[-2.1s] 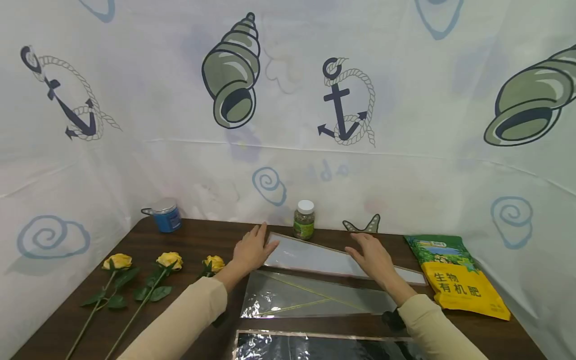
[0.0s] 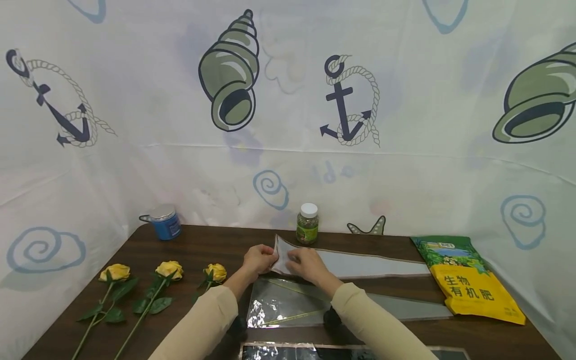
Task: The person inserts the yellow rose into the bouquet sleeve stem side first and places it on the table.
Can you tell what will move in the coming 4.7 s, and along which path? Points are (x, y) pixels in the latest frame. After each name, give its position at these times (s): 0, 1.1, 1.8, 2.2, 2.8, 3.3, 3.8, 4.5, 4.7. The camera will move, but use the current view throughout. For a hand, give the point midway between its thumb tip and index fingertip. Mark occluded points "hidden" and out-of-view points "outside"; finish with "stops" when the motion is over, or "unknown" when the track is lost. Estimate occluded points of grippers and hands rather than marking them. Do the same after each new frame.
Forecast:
yellow rose: (210, 282) (210, 282) (210, 282) (210, 282) (210, 282) (192, 321) (204, 314) (222, 230) (225, 226)
left hand: (269, 256) (269, 256) (253, 252) (205, 283) (181, 318) (182, 326) (194, 318) (217, 230) (217, 222)
right hand: (280, 259) (290, 248) stops

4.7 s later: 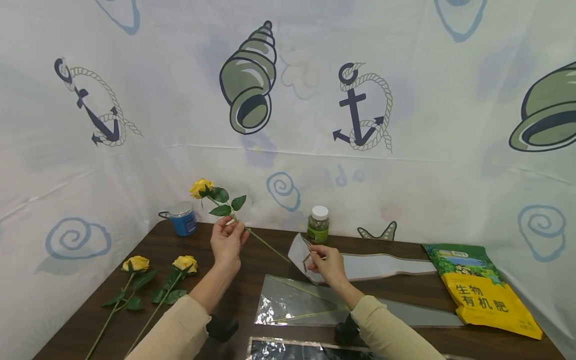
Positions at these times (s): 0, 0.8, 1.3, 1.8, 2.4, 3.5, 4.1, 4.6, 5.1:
yellow rose: (239, 223) (250, 225) (259, 233) (267, 240) (266, 242) (274, 246) (275, 245) (275, 244) (279, 246)
white bouquet sleeve with rose-gold border: (356, 266) (354, 268) (350, 269) (343, 270) (343, 271) stops
left hand: (231, 220) (244, 224) (251, 231) (259, 239) (251, 236) (250, 235) (247, 230) stops
right hand: (303, 251) (299, 250) (295, 248) (290, 247) (289, 247) (287, 245) stops

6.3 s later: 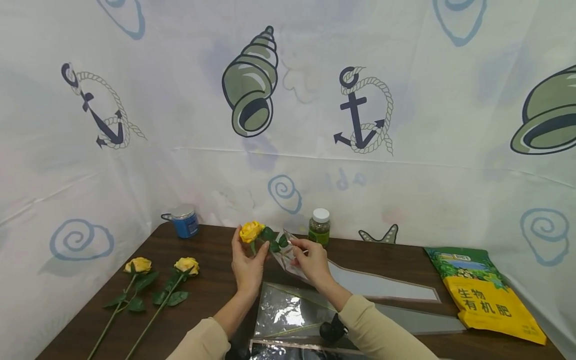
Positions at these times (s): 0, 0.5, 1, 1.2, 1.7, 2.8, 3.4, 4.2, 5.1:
yellow rose: (284, 255) (284, 256) (289, 257) (289, 257) (292, 259) (311, 270) (315, 274) (317, 273) (323, 272)
white bouquet sleeve with rose-gold border: (347, 281) (347, 281) (348, 281) (348, 282) (349, 282) (347, 280) (347, 279) (339, 273) (340, 272)
left hand: (248, 234) (245, 233) (252, 238) (255, 241) (260, 245) (274, 257) (276, 264) (271, 261) (274, 266)
right hand: (284, 244) (284, 244) (283, 244) (284, 244) (284, 243) (280, 245) (277, 250) (330, 277) (334, 272)

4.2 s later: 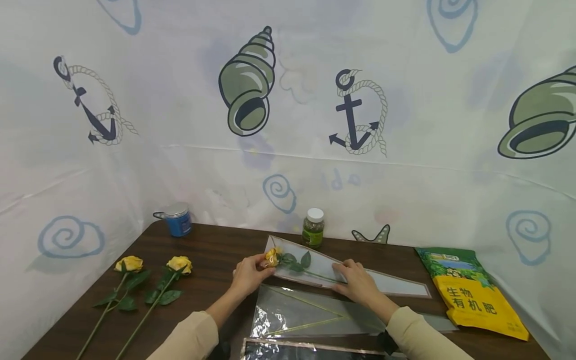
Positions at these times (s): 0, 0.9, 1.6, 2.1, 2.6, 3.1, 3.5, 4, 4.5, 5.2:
clear bouquet sleeve with gold V lines: (328, 315) (328, 315) (328, 315) (328, 315) (328, 315) (328, 315) (343, 304) (345, 305) (341, 301) (345, 306)
left hand: (265, 260) (268, 265) (262, 261) (257, 266) (243, 283) (242, 306) (249, 310) (259, 312) (265, 309) (256, 296)
right hand: (324, 276) (327, 271) (328, 270) (329, 272) (318, 281) (307, 315) (305, 314) (293, 304) (272, 293) (279, 290)

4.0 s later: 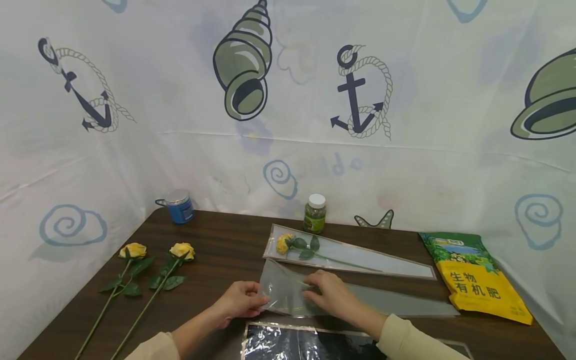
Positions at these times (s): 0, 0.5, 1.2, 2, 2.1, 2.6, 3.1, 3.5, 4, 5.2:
yellow rose: (158, 287) (158, 287) (158, 287) (158, 287) (158, 287) (158, 287) (159, 295) (179, 292) (205, 240) (235, 255)
left hand: (260, 297) (267, 294) (257, 281) (164, 279) (154, 281) (145, 295) (153, 297) (173, 288) (197, 234) (225, 252)
right hand: (294, 289) (273, 279) (280, 276) (278, 278) (278, 278) (279, 278) (279, 277) (280, 276) (279, 277) (273, 275)

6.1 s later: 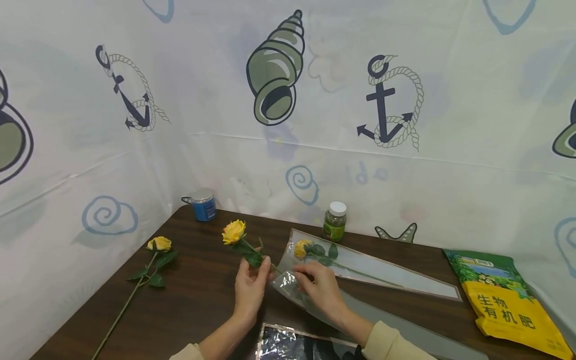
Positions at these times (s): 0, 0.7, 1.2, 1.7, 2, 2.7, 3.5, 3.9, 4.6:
yellow rose: (269, 263) (274, 266) (276, 268) (280, 272) (283, 275) (289, 280) (302, 293) (311, 298) (322, 304)
left hand: (257, 253) (252, 248) (255, 250) (254, 252) (254, 252) (254, 250) (269, 265) (280, 275) (280, 287)
right hand: (286, 272) (286, 271) (285, 270) (285, 270) (285, 269) (286, 269) (286, 269) (285, 270) (326, 303)

